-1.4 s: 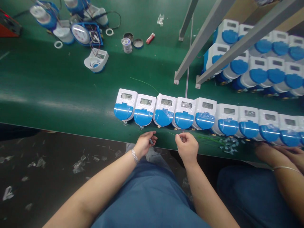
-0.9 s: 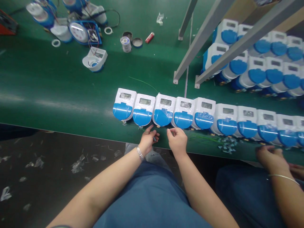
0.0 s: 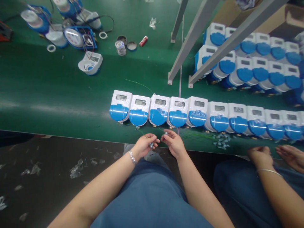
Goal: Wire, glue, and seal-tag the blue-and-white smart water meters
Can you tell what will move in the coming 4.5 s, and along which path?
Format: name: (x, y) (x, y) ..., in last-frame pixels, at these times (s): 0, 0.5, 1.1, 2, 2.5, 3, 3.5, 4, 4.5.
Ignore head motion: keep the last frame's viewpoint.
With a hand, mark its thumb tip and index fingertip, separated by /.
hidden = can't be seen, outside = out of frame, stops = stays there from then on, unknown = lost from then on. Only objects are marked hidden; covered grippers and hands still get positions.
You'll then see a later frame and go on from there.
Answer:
left hand: (158, 137)/(156, 139) (155, 134)/(152, 136) (154, 134)/(152, 136) (164, 134)/(162, 135) (165, 131)/(161, 135) (163, 130)/(158, 135) (165, 130)/(160, 135) (164, 129)/(159, 134) (162, 128)/(158, 133)
right hand: (164, 136)/(165, 131) (165, 135)/(165, 131) (165, 135)/(165, 131) (162, 136)/(161, 134) (164, 134)/(164, 140) (162, 136)/(162, 139) (163, 134)/(163, 140) (162, 133)/(160, 138) (160, 133)/(161, 137)

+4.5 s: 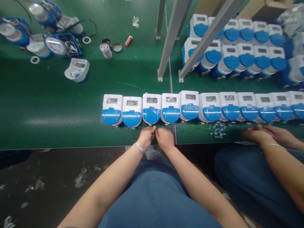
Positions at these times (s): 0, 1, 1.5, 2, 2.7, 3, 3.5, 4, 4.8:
seal tag with green wire: hidden hidden hidden (159, 155) (184, 140) (182, 133) (179, 131) (178, 132) (170, 131)
left hand: (157, 126)/(154, 131) (154, 130)/(153, 131) (151, 128)/(152, 131) (151, 127)/(159, 129) (155, 131)/(158, 137) (158, 131)/(161, 136) (163, 128)/(164, 130) (165, 126)/(166, 124) (167, 125)/(167, 124)
right hand: (156, 131)/(157, 135) (153, 129)/(154, 133) (151, 131)/(151, 135) (160, 157)/(159, 154) (185, 132)/(186, 135) (183, 131)/(184, 134) (182, 130)/(182, 132) (181, 130)/(181, 132) (170, 124)/(169, 127)

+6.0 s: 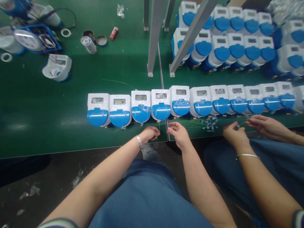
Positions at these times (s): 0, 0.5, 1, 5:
right hand: (167, 129)/(169, 125) (173, 134)/(175, 131) (171, 133)/(175, 129) (165, 132)/(166, 136)

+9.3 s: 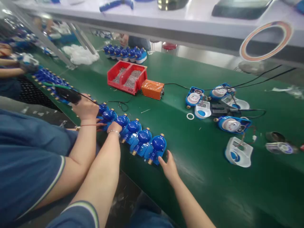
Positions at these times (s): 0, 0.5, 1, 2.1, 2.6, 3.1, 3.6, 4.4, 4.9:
blue-and-white water meter: hidden (143, 142) (178, 173) (176, 185) (176, 185) (176, 185) (176, 185) (197, 209) (187, 202)
blue-and-white water meter: (132, 132) (156, 150) (199, 182) (197, 199) (197, 199) (197, 199) (197, 199) (216, 222) (213, 217)
blue-and-white water meter: (142, 142) (172, 166) (246, 223) (246, 223) (231, 203) outside (216, 216) outside outside
blue-and-white water meter: (156, 149) (189, 174) (260, 227) (260, 227) (249, 215) outside outside outside outside
right hand: (160, 157)/(166, 150) (189, 181)/(196, 172) (199, 205)/(192, 193) (225, 183)/(220, 176) outside outside/(250, 220) (268, 215)/(262, 205) outside outside

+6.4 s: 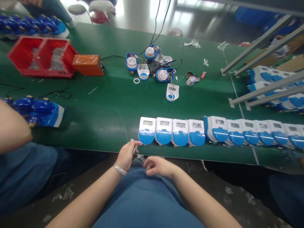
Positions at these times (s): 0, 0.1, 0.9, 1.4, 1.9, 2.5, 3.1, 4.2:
seal tag with green wire: (133, 143) (132, 152) (139, 155) (142, 146) (144, 150) (151, 153) (150, 153) (146, 155)
left hand: (134, 139)/(141, 144) (135, 143)/(142, 147) (129, 148)/(128, 157) (141, 144)/(141, 142) unknown
right hand: (146, 173)/(146, 167) (140, 156)/(141, 158) (154, 153)/(155, 159) (146, 146)/(146, 150) (148, 151)/(148, 148) (155, 148)/(152, 151) (155, 149)/(152, 151) (148, 153)/(148, 155)

